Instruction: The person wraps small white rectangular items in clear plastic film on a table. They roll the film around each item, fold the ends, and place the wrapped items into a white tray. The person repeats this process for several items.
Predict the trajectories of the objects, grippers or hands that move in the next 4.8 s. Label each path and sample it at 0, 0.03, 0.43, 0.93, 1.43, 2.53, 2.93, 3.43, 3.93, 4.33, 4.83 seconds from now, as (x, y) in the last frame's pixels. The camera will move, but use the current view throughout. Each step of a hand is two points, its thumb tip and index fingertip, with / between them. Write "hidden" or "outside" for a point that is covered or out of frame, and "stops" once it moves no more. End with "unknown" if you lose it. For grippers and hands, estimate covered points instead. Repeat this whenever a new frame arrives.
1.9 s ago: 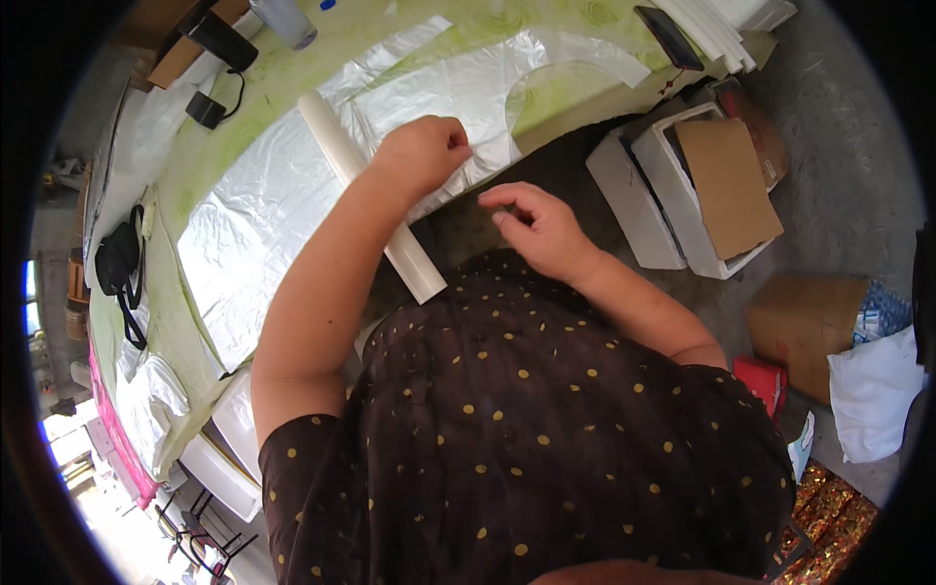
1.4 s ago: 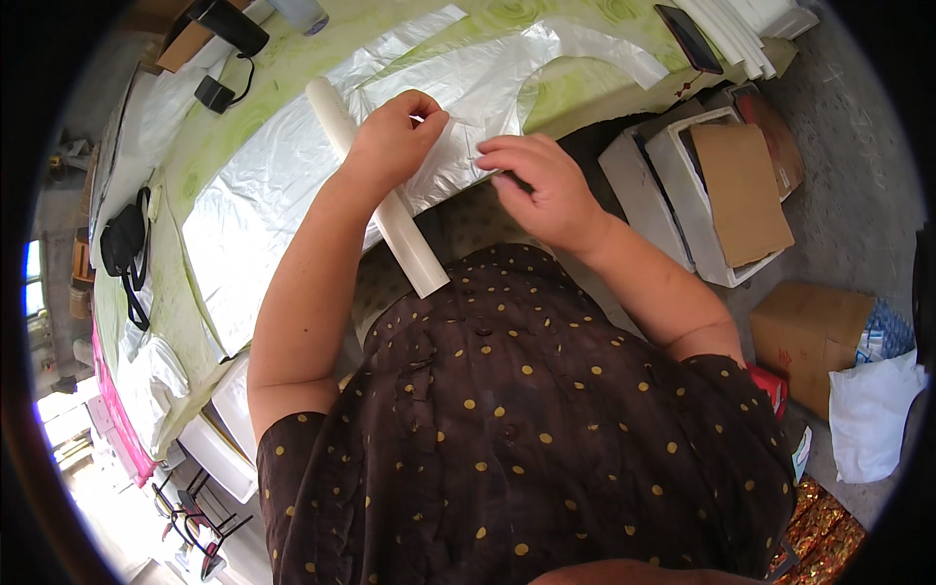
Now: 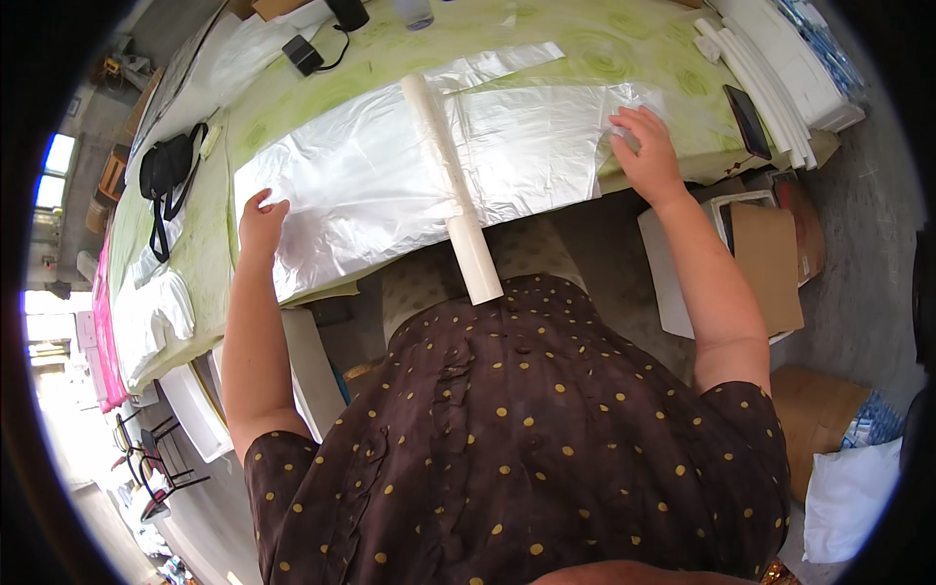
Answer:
white foam tube: (452, 187) (452, 187) (447, 187) (439, 189) (409, 200) (408, 203) (434, 193) (442, 189) (443, 191) (429, 197) (382, 210)
clear plastic bag: (366, 183) (365, 184) (371, 184) (370, 179) (357, 183) (363, 186) (380, 180) (385, 170) (394, 168) (390, 173) (362, 180)
left hand: (285, 203)/(269, 191) (283, 203)/(264, 188) (424, 185)/(406, 141) (405, 176)/(414, 133) (411, 198)/(410, 170) (384, 206)/(363, 164) (406, 201)/(389, 159) (433, 212)/(414, 158) (422, 202)/(412, 139) (436, 180)/(431, 167) (412, 208)/(401, 155)
right hand: (613, 139)/(613, 120) (617, 138)/(617, 120) (531, 208)/(520, 191) (463, 251)/(451, 232) (446, 166)/(431, 149) (478, 227)/(461, 192) (477, 257)/(463, 223) (476, 278)/(455, 245) (460, 276)/(446, 250) (458, 266)/(446, 244) (412, 160)/(400, 138)

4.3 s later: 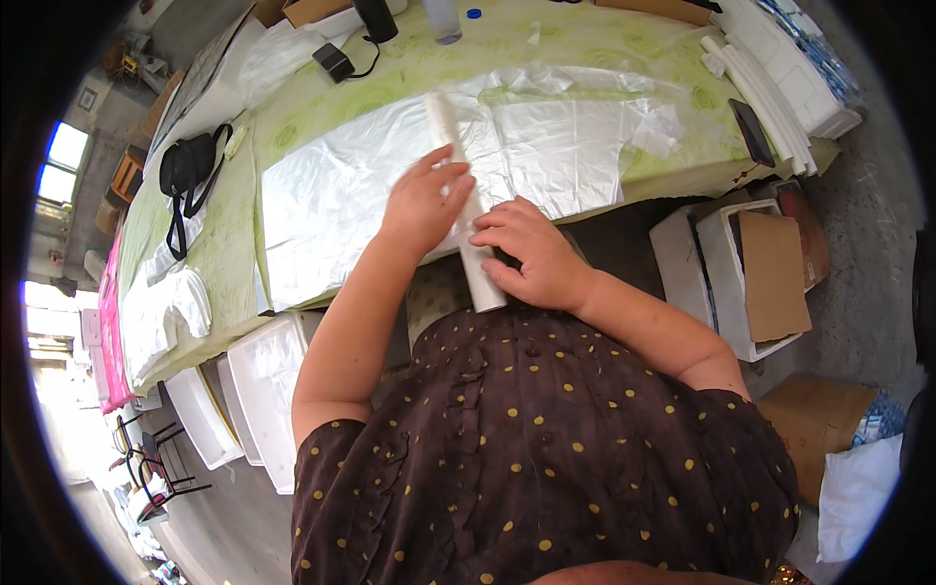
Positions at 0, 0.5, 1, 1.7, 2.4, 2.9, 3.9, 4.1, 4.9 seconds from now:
white foam tube: (464, 199) (415, 213) (414, 212) (412, 211) (420, 211) (333, 236) (339, 212) (394, 203) (470, 204)
clear plastic bag: (424, 175) (391, 183) (387, 183) (380, 184) (384, 189) (322, 205) (315, 186) (375, 184) (451, 186)
left hand: (468, 185)/(462, 173) (442, 212)/(433, 160) unknown
right hand: (491, 264)/(481, 243) (440, 167)/(429, 146) (681, 65)/(705, 57) (406, 193)/(378, 146) (430, 278)/(416, 274) (440, 294)/(423, 290) (423, 302)/(402, 233) (438, 301)/(430, 220) (535, 295)/(515, 230)

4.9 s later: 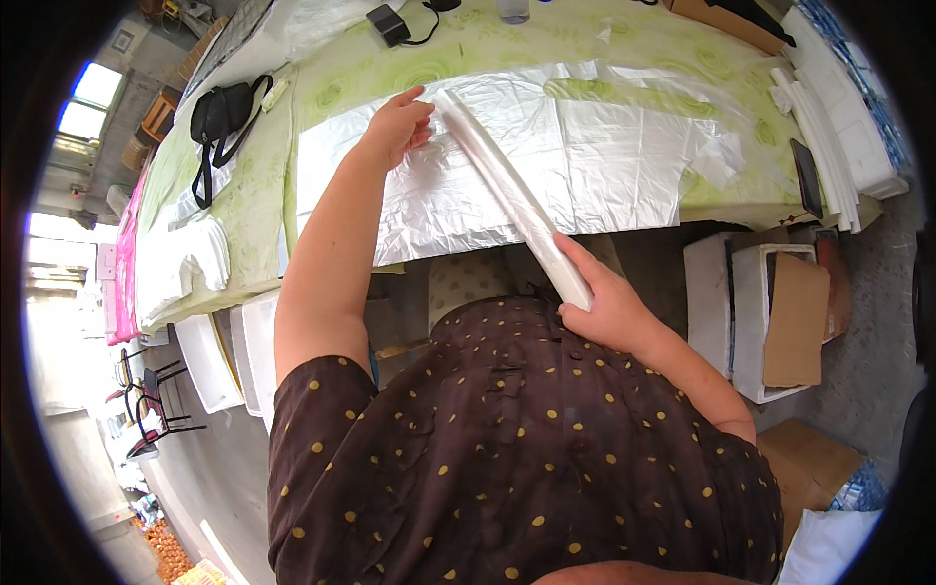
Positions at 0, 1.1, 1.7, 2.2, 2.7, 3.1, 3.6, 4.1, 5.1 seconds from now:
white foam tube: (518, 197) (648, 349) (580, 204) (604, 116) (624, 116) stops
clear plastic bag: (500, 175) (522, 178) (516, 217) (520, 203) (519, 213) (519, 221) (514, 222) (524, 223) (517, 234)
left hand: (431, 106)/(423, 91) (462, 103)/(456, 97) (513, 261)/(550, 229) (489, 241)/(533, 199) (543, 179)/(525, 133) (532, 182)/(520, 125) (489, 229)/(478, 174) (519, 234)/(507, 190) (490, 242)/(514, 218)
right hand: (569, 305)/(560, 235) (692, 443)/(690, 389) (671, 270)/(665, 220) (653, 188)/(655, 154) (516, 246)/(516, 246) (525, 271)/(517, 284) (522, 268)/(512, 281) (526, 271)/(517, 277) (525, 276)/(516, 274)

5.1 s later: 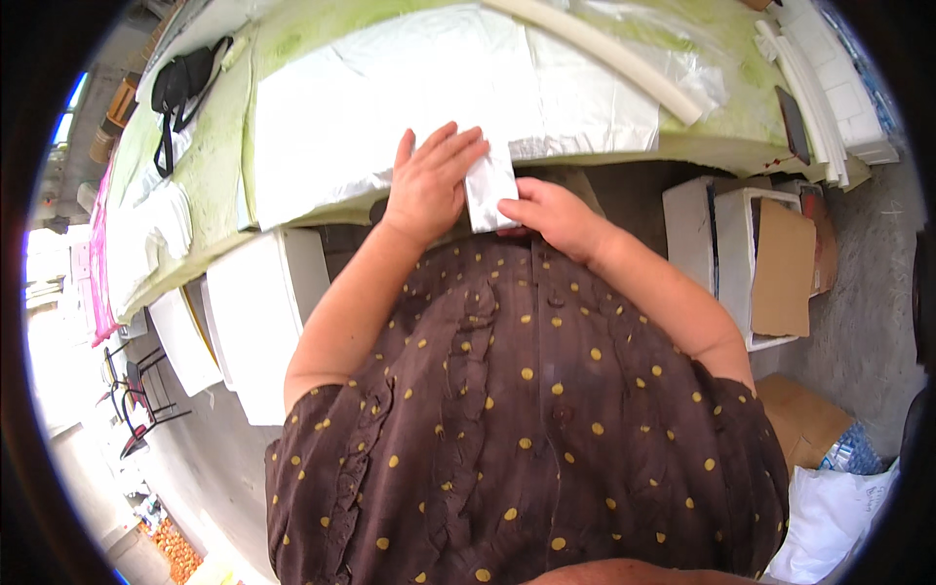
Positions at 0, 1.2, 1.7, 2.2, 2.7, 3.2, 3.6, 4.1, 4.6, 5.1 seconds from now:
clear plastic bag: (487, 161) (473, 142) (469, 74) (473, 84) (484, 110) (501, 160) (498, 154) (490, 108) stops
left hand: (459, 172)/(484, 145) (464, 157)/(461, 114) (467, 123)/(428, 72) (468, 129)/(435, 69) (497, 162)/(480, 94) (469, 165)/(490, 132) (465, 158)/(489, 135) (471, 125)/(463, 124) (498, 124)/(498, 78) (494, 138)/(489, 89)
right hand: (498, 203)/(488, 205) (494, 136)/(488, 126) (481, 81)/(486, 83) (484, 81)/(488, 86) (500, 118)/(502, 86) (545, 156)/(526, 129) (530, 157)/(513, 135) (514, 120)/(532, 121) (517, 120)/(529, 115) (515, 119)/(507, 86)

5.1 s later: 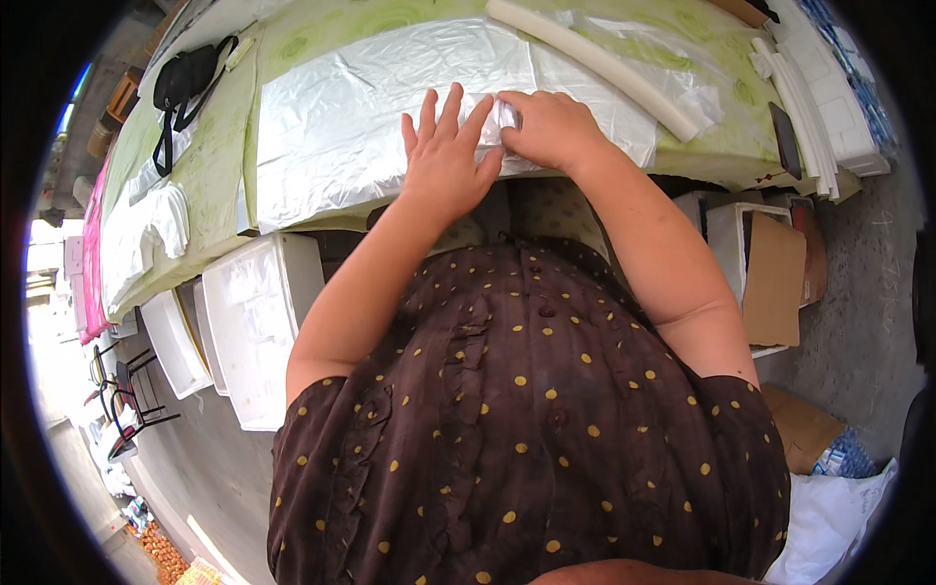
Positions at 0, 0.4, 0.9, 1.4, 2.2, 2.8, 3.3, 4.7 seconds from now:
white foam tube: (601, 61) (601, 61) (601, 61) (601, 61) (601, 61) (601, 61) (582, 99) (518, 116)
clear plastic bag: (494, 123) (483, 186) (496, 209) (470, 217) (260, 348) hidden hidden hidden
left hand: (493, 151)/(490, 103) (467, 165)/(489, 169) (432, 187)/(441, 185) (451, 219)/(453, 213) (247, 328)/(245, 320) (218, 327)/(211, 321) (430, 147)/(435, 122) (563, 80)/(566, 62)
right hand: (514, 133)/(506, 101) (504, 183)/(490, 154) (510, 189)/(513, 168) (508, 197)/(505, 178) (500, 211)/(491, 200) (606, 111)/(601, 82) (608, 143)/(606, 102) (719, 134)/(730, 118)

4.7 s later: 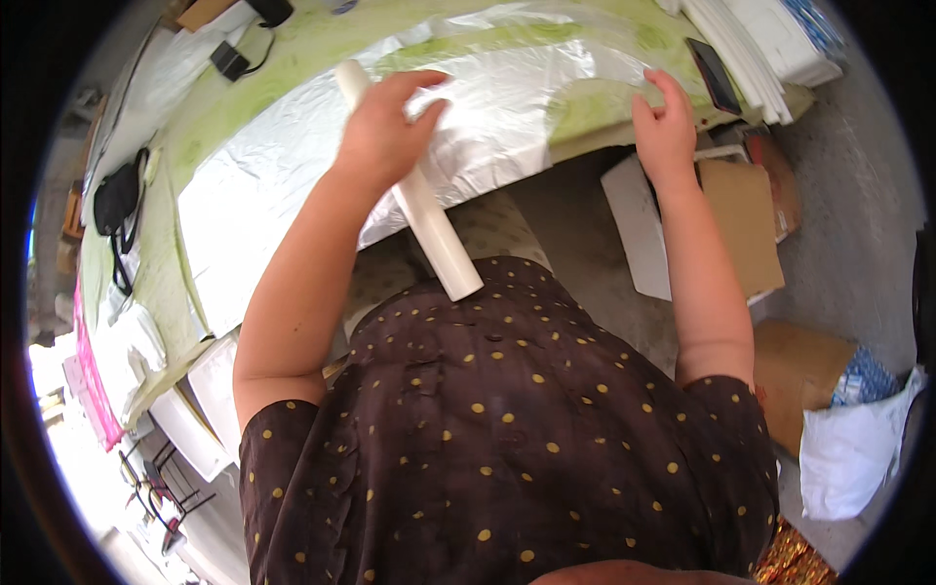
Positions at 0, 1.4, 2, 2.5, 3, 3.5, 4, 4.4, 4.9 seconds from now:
clear plastic bag: (380, 161) (382, 166) (363, 164) (357, 163) (384, 143) (377, 146) (377, 153) (371, 143) (417, 107)
left hand: (430, 107)/(430, 85) (307, 124)/(288, 104) (233, 196)/(204, 182) (230, 225)/(203, 212) (250, 236)/(226, 204) (452, 172)/(458, 122) (487, 121)/(474, 117) (478, 112)/(461, 96) (345, 65)/(342, 63)
right hand: (630, 97)/(639, 74) (424, 67)/(426, 31) (466, 93)/(459, 50) (467, 125)/(464, 82) (582, 93)/(585, 72) (548, 104)/(550, 73) (574, 105)/(574, 83) (528, 56)/(545, 5) (567, 52)/(601, 25)

